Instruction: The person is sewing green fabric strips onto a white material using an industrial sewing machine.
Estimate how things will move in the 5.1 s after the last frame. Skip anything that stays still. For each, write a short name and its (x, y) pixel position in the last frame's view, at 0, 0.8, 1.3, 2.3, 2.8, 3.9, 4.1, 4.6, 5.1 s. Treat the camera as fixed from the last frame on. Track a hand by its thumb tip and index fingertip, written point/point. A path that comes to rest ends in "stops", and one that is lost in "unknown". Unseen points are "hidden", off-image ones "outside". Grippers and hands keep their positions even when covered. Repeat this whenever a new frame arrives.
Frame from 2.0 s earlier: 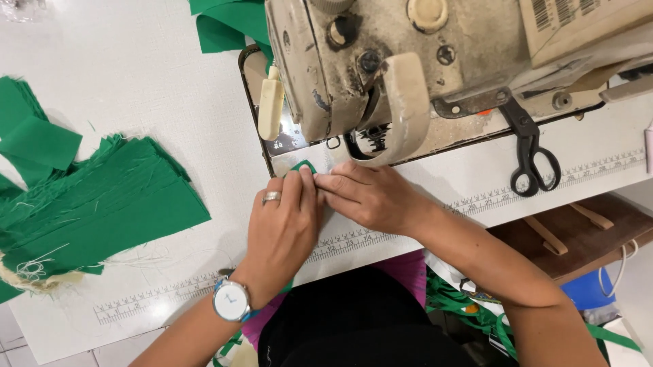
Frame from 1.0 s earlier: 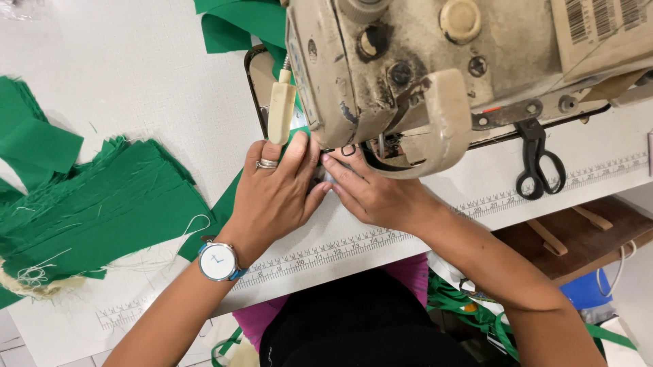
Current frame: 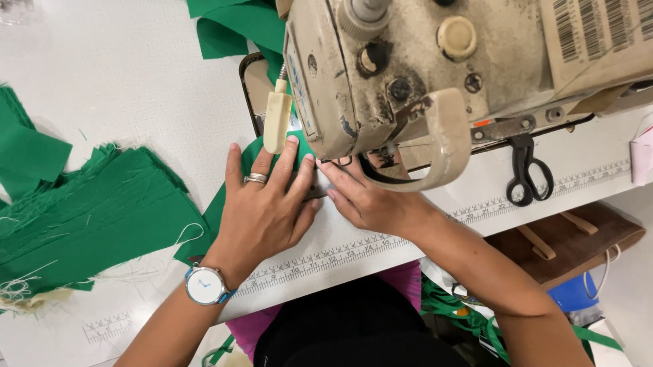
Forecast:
green fabric strip: (219, 202) (240, 150) (236, 128) (270, 85) (270, 85) hidden hidden hidden hidden
green fabric strip: hidden hidden hidden hidden (173, 218) (323, 257) (333, 234) (325, 236) (322, 241)
left hand: (316, 197)/(312, 158) (302, 184)/(308, 145) (298, 171)/(299, 129) (172, 208)/(157, 198) (151, 211)/(165, 199) (307, 195)/(308, 188) (302, 176)/(309, 170) (307, 191)/(313, 183) (308, 194)/(312, 181)
right hand: (335, 188)/(317, 161) (332, 186)/(316, 154) (324, 186)/(312, 147) (338, 189)/(333, 156) (335, 195)/(330, 172) (327, 188)/(329, 187) (329, 178)/(326, 159) (333, 187)/(324, 170) (328, 186)/(326, 169)

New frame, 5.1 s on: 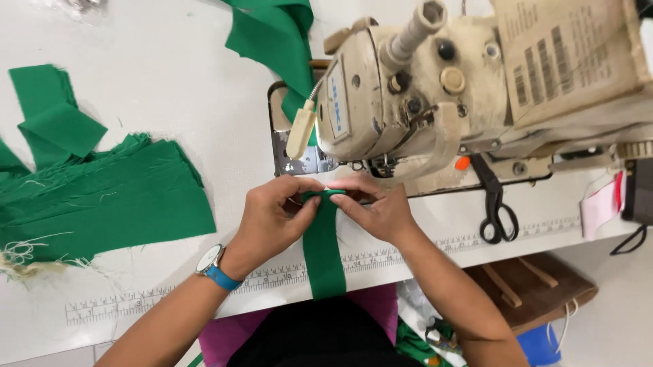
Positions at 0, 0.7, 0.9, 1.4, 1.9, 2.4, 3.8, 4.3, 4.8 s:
green fabric strip: (322, 245) (321, 243) (318, 243) (308, 248) (306, 247) (280, 261) (229, 206) (231, 200) (233, 195)
left hand: (317, 199)/(322, 188) (308, 193)/(317, 183) (308, 194)/(318, 187) (307, 200)/(319, 197) (306, 195)/(308, 179) (303, 189)/(315, 171) (321, 196)/(323, 160) (323, 203)/(323, 180) (314, 200)/(319, 176)
right hand: (333, 198)/(333, 183) (339, 196)/(334, 188) (342, 198)/(336, 193) (339, 200)/(336, 203) (332, 205)/(327, 207) (323, 205)/(318, 207) (335, 199)/(321, 183) (335, 193)/(319, 173) (336, 195)/(322, 174)

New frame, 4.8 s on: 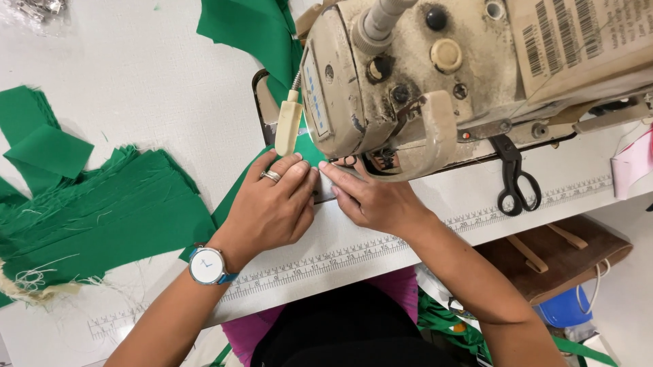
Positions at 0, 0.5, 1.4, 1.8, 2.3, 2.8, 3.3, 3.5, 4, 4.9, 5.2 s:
green fabric strip: (232, 198) (235, 178) (215, 226) (243, 182) (238, 88) (249, 75) stops
green fabric strip: hidden hidden hidden hidden hidden (182, 211) (300, 268) (344, 243) (308, 237) stops
left hand: (313, 198)/(316, 171) (304, 184)/(314, 154) (272, 157)/(278, 139) (180, 223)/(174, 213) (154, 208)/(156, 208) (180, 226)/(178, 222) (300, 248)/(309, 233) (309, 189)/(306, 183) (287, 179)/(297, 174) (295, 179)/(300, 172) (295, 186)/(302, 180)
right hand: (337, 187)/(320, 167) (330, 182)/(314, 157) (335, 188)/(325, 165) (340, 190)/(327, 174) (210, 163)/(174, 147) (303, 215)/(297, 211) (344, 261)/(294, 206) (324, 185)/(331, 187) (322, 175)/(314, 166) (321, 175)/(314, 167) (324, 181)/(316, 178)

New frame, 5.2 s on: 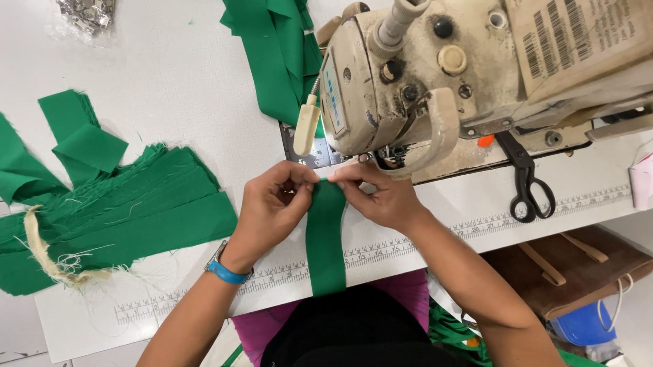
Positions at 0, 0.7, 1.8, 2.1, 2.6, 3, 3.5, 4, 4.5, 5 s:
green fabric strip: (324, 239) (318, 245) (254, 215) (254, 211) (249, 210) (278, 160) (282, 148) (300, 135) (281, 122) (279, 114)
left hand: (312, 186)/(319, 180) (312, 186)/(315, 173) (340, 192)/(337, 157) (339, 189)/(332, 153) (331, 199)/(333, 170) (324, 190)/(330, 164) (316, 184)/(327, 158) (316, 167)/(320, 134) (280, 168)/(278, 135) (209, 210)/(206, 202)
right hand: (339, 182)/(331, 179) (338, 210)/(324, 207) (352, 192)/(336, 181) (357, 189)/(338, 174) (358, 192)/(338, 179) (362, 184)/(336, 169) (355, 180)/(338, 163) (352, 186)/(337, 163) (366, 183)/(355, 163) (363, 187)/(354, 172)

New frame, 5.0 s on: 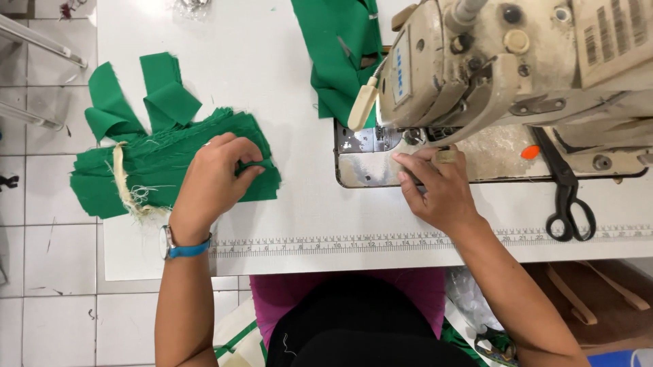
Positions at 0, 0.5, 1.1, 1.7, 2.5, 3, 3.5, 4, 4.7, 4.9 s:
green fabric strip: (260, 166) (314, 217) (388, 219) (382, 216) (381, 218) (372, 219) (336, 239) (355, 146) (367, 132) (367, 132)
left hand: (258, 172)/(258, 163) (314, 221)/(317, 212) (376, 173)/(385, 168) (377, 173)/(384, 164) (376, 177)/(384, 174) (359, 167)/(364, 151) (364, 159)/(373, 155) (377, 178)/(382, 150) (372, 169)/(381, 143) (369, 170)/(380, 148)
right hand: (400, 174)/(393, 159) (394, 189)/(392, 169) (396, 173)/(395, 162) (393, 183)/(394, 163) (399, 180)/(394, 177) (392, 182)/(383, 178) (376, 189)/(372, 191) (384, 181)/(375, 176) (397, 177)/(379, 162) (396, 174)/(377, 156)

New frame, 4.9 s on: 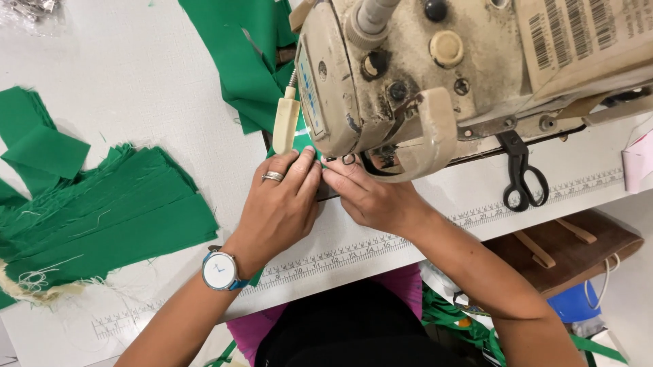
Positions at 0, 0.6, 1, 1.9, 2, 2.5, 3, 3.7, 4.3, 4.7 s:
green fabric strip: (303, 143) (270, 131) (267, 113) (214, 108) stops
green fabric strip: hidden hidden hidden (179, 211) (181, 207) (192, 210) (352, 230) stops
left hand: (314, 189)/(321, 161) (303, 171)/(311, 143) (302, 157)/(302, 129) (187, 212)/(182, 208) (189, 212)/(184, 201) (184, 207)/(185, 202) (329, 186)/(335, 176) (328, 187)/(329, 175) (324, 186)/(333, 181) (324, 195)/(333, 190)
right hand: (346, 184)/(320, 170) (345, 181)/(318, 163) (347, 182)/(328, 161) (349, 189)/(335, 173) (349, 189)/(335, 173) (348, 190)/(333, 174) (355, 187)/(351, 176) (345, 194)/(341, 177) (350, 186)/(346, 181) (352, 192)/(344, 197)

